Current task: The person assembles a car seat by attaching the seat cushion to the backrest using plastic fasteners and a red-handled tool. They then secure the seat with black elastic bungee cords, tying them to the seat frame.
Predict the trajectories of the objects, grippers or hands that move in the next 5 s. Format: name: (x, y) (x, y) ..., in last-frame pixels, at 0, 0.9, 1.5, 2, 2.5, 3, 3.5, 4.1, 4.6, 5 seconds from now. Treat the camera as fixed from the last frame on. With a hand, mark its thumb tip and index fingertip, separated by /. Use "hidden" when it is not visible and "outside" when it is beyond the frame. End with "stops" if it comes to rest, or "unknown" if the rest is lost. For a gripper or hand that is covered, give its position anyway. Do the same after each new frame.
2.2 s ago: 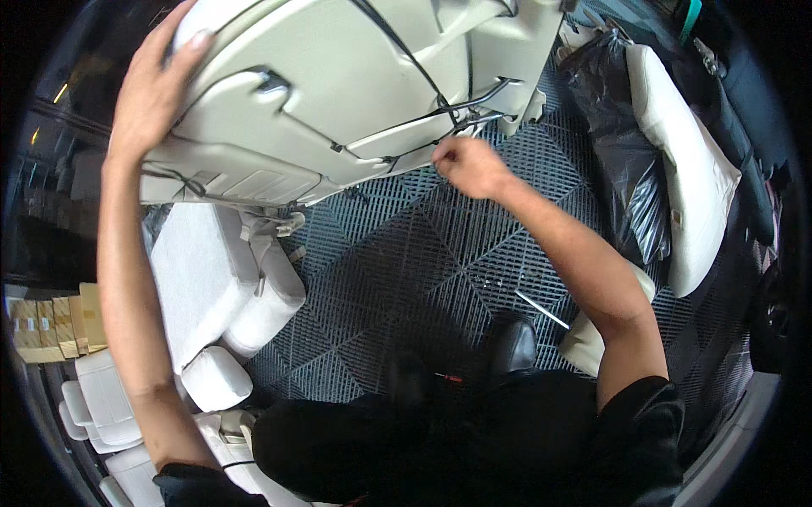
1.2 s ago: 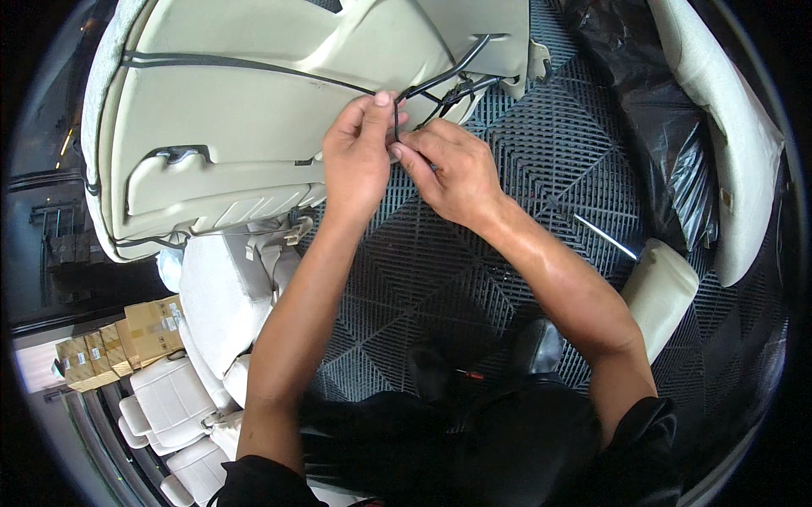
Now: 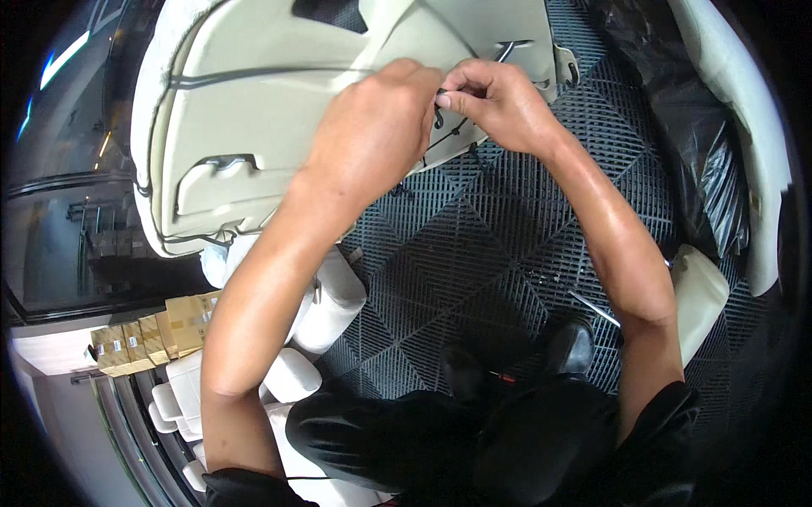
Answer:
black elastic bungee cord: (439, 96) (442, 104) (430, 97) (429, 88) (437, 100) (450, 105) (457, 108) stops
left hand: (421, 102)/(428, 88) (430, 95)/(419, 90) (412, 94)/(398, 82) (443, 102)/(440, 102) (431, 150)/(431, 150) (451, 154)/(447, 142) (472, 130)/(468, 118) (475, 134)/(467, 121) (473, 129)/(472, 125) (472, 132)/(466, 121)
right hand: (441, 101)/(446, 98) (440, 96)/(433, 97) (448, 102)/(442, 99) (455, 97)/(435, 85) (493, 111)/(486, 113) (488, 104)/(480, 108) (487, 108)/(486, 118) (485, 116)/(484, 125) (489, 108)/(483, 109) (491, 103)/(491, 116)

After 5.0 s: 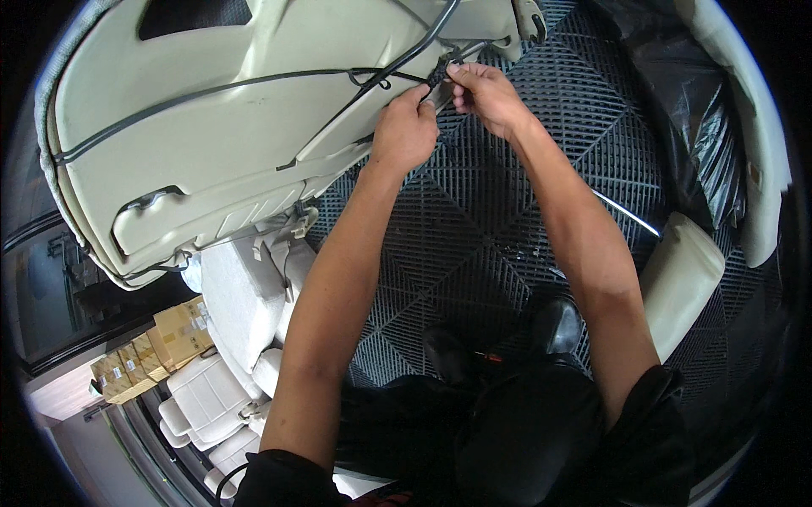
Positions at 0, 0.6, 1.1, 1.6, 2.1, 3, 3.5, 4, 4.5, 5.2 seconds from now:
left hand: (428, 102)/(420, 89) (409, 144)/(407, 131) (418, 106)/(428, 106) (429, 119)/(431, 124) (426, 115)/(430, 125) (396, 145)/(399, 144) (413, 122)/(413, 116) (451, 119)/(446, 109) (476, 75)/(458, 65) (460, 124)/(451, 109)
right hand: (447, 67)/(448, 81) (445, 67)/(438, 77) (452, 69)/(442, 78) (439, 70)/(439, 71) (448, 75)/(442, 69) (451, 81)/(445, 74) (456, 58)/(462, 48) (471, 103)/(476, 100) (491, 77)/(485, 61) (466, 65)/(478, 63)

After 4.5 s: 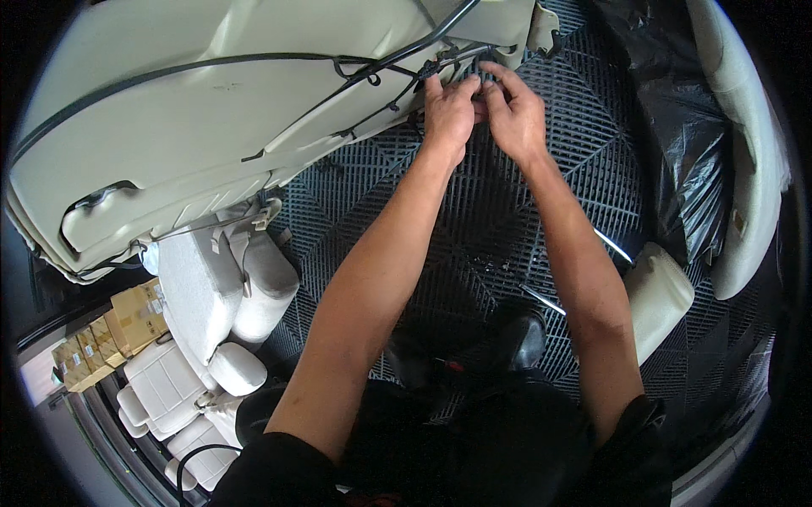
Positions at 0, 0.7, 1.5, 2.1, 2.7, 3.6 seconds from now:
black elastic bungee cord: (406, 71) (403, 72) (408, 68) (405, 70) (403, 73) (390, 81)
left hand: (472, 78)/(454, 64) (446, 126)/(438, 109) (482, 79)/(458, 57) (436, 112)/(439, 108) (450, 122)/(450, 112) (460, 79)/(437, 48)
right hand: (488, 83)/(484, 65) (465, 67)/(477, 66) (515, 148)/(512, 153) (452, 80)/(456, 69) (455, 74)/(460, 82) (462, 56)/(454, 56)

